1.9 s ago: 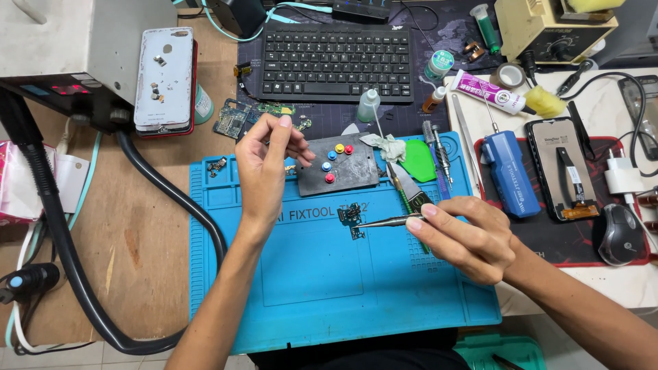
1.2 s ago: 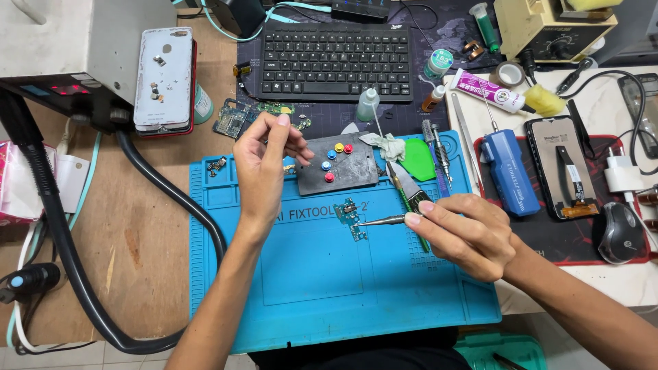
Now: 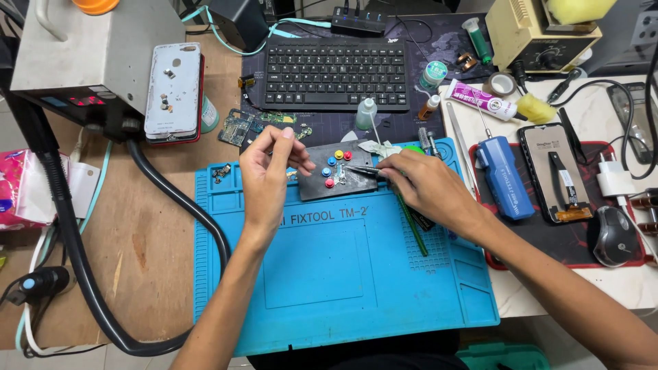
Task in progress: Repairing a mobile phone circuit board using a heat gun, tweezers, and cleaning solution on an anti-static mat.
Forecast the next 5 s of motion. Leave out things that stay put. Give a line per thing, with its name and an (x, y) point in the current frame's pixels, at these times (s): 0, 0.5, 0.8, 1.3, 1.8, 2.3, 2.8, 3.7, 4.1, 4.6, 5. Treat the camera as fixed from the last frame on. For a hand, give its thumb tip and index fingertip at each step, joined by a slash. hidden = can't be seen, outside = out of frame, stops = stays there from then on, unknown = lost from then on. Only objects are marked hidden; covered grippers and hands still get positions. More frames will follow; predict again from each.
metal tweezers: (377, 173) (385, 169) (388, 169) (388, 171) (383, 168) (376, 169) (381, 163) (414, 163) stops
purple toothbrush: (425, 141) (425, 141) (425, 141) (425, 141) (425, 141) (425, 141) (425, 141) (425, 141) (425, 141) (439, 170) (445, 172)
left hand: (290, 129)/(304, 151) (305, 130)/(315, 153) (305, 130)/(318, 151) (305, 130)/(318, 152) (302, 131)/(315, 153) (300, 135)/(313, 155) (305, 135)/(316, 155) (351, 127)/(347, 95) (361, 126)/(364, 90) (366, 122)/(369, 99) (358, 118)/(363, 89)
right hand: (384, 171)/(379, 170) (393, 167)/(386, 167) (395, 168)/(389, 168) (395, 170)/(389, 174) (388, 164)/(385, 168) (382, 162)/(379, 165) (390, 160)/(388, 158) (409, 167)/(412, 153) (440, 180)/(446, 162) (436, 195)/(440, 169) (449, 192)/(446, 168)

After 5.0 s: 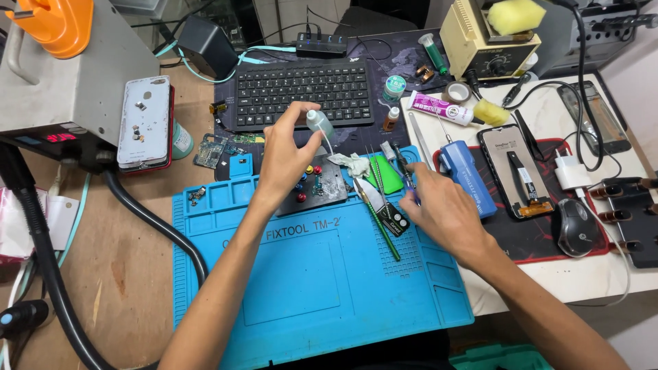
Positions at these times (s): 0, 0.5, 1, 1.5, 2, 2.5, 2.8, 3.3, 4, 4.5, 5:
clear needle-tip squeeze bottle: (320, 125) (315, 130) (313, 139) (294, 144) (284, 157) (275, 169) (276, 170) (276, 169) (276, 170) (282, 159) (297, 139)
purple toothbrush: (404, 178) (407, 172) (393, 164) (373, 170) (359, 187) (353, 200) (354, 201) (355, 200) (355, 199) (358, 195) (350, 199)
left hand: (320, 133)/(321, 107) (320, 140)/(321, 108) (321, 146)/(323, 110) (298, 145)/(296, 127) (289, 154)/(288, 136) (279, 167)/(283, 153) (280, 167)/(284, 154) (279, 167)/(284, 155) (280, 169)/(284, 155) (285, 160)/(280, 145) (297, 137)/(284, 123)
right hand: (414, 197)/(411, 174) (416, 184)/(411, 168) (400, 174)/(391, 160) (376, 176)/(363, 163) (363, 192)/(347, 186) (355, 202)/(339, 200) (356, 204)/(340, 202) (356, 203)/(340, 201) (357, 200)/(340, 197) (367, 201)/(352, 194) (366, 208)/(351, 197)

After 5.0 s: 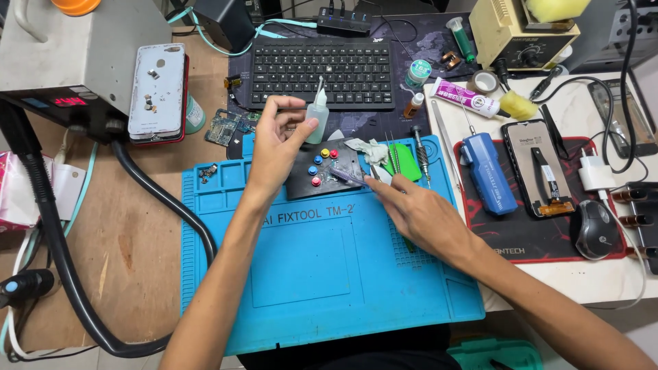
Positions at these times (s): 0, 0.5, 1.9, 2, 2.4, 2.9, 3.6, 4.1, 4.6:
clear needle-tip squeeze bottle: (317, 120) (318, 120) (335, 137) (336, 137) (317, 121) stops
purple toothbrush: (370, 186) (370, 190) (375, 183) (376, 187) (390, 189) (400, 187) (395, 181) (381, 192) (382, 192)
crumpled white tissue: (370, 150) (370, 150) (370, 150) (370, 150) (375, 152) (373, 150) (325, 193) (338, 190) (340, 189)
left hand: (318, 117)/(304, 102) (319, 127)/(322, 103) (339, 134)/(346, 128) (345, 137)/(351, 131) (358, 143)/(367, 135) (359, 140)/(358, 140) (308, 182)/(319, 182) (322, 194)/(335, 185) (324, 191)/(331, 184)
right hand: (383, 196)/(368, 184) (381, 199)/(367, 188) (386, 191)/(372, 181) (388, 192)/(375, 184) (403, 199)/(387, 187) (413, 199)/(397, 188) (402, 193)/(387, 182) (388, 196)/(375, 190) (388, 196)/(377, 190)

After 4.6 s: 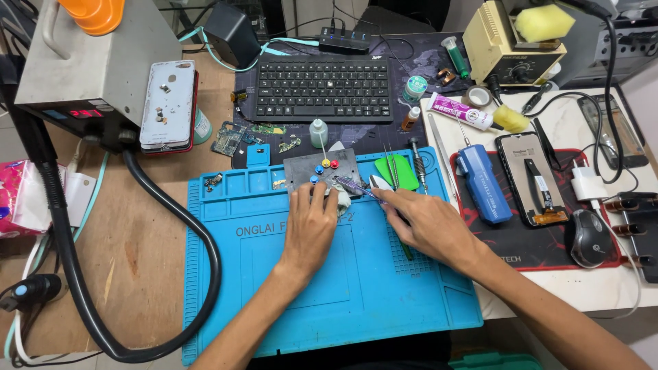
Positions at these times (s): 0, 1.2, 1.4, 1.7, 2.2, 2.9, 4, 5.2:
purple toothbrush: (380, 200) (375, 204) (377, 204) (376, 205) (383, 199) (386, 201) (401, 193) (378, 192)
crumpled white tissue: (340, 197) (342, 200) (342, 200) (341, 200) (343, 206) (335, 208) (346, 185) (329, 214)
left hand: (325, 199)/(332, 193) (322, 207)/(332, 196) (322, 206)/(332, 195) (322, 206)/(332, 196) (325, 211)/(330, 208) (347, 213)/(341, 212) (347, 211)/(347, 194) (310, 147)/(304, 120)
right hand: (386, 204)/(376, 198) (385, 212)/(374, 206) (387, 211)/(375, 206) (386, 213)/(376, 208) (388, 205)/(377, 195) (396, 212)/(384, 200) (408, 208)/(398, 194) (391, 200)/(378, 201)

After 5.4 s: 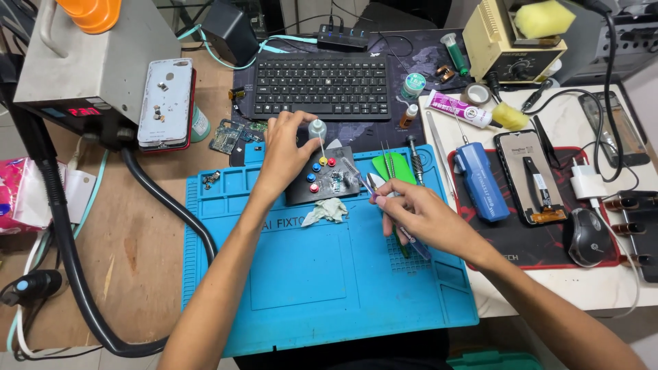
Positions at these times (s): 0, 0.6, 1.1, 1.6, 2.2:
clear needle-tip squeeze bottle: (317, 133) (305, 148) (304, 156) (308, 155) (311, 156)
left hand: (320, 143)/(315, 122) (312, 159)/(315, 138) (306, 164)/(315, 144) (293, 159)/(315, 145) (287, 161)/(313, 145)
right hand: (380, 201)/(372, 208) (368, 189)/(362, 190) (368, 190)/(362, 190) (367, 192)/(362, 194) (370, 193)/(366, 195)

